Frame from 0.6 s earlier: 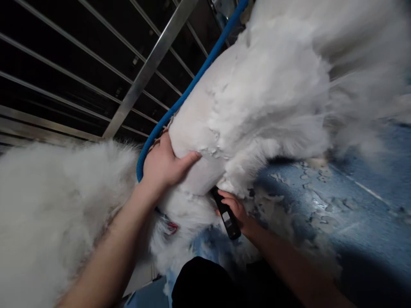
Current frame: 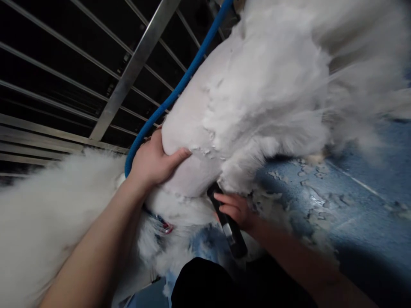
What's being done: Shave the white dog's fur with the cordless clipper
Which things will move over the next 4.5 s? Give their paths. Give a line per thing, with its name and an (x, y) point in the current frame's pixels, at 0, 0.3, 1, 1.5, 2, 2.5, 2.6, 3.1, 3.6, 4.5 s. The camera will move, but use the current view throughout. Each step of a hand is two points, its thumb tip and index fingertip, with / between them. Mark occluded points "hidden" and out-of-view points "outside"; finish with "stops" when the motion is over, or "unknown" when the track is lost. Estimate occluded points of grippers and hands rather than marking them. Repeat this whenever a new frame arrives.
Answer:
black cordless clipper: (227, 221) (235, 212) (233, 209) (234, 208) (234, 202) (239, 227) (236, 227) (234, 214) (229, 207) (223, 200)
left hand: (191, 149)/(167, 129) (190, 147)/(169, 130) (192, 145)/(172, 130) (194, 147)/(172, 128) (197, 153)/(168, 124) (199, 191)/(207, 188) (200, 188)/(203, 189) (190, 185)/(191, 183) (194, 180)/(193, 177) (203, 185)/(204, 183)
right hand: (217, 213)/(219, 210) (221, 211)/(223, 207) (222, 204)/(222, 200) (226, 201)/(224, 199) (227, 193)/(223, 188) (223, 223)/(230, 213) (219, 222)/(225, 213) (220, 208)/(228, 200) (220, 205)/(228, 198) (217, 205)/(222, 197)

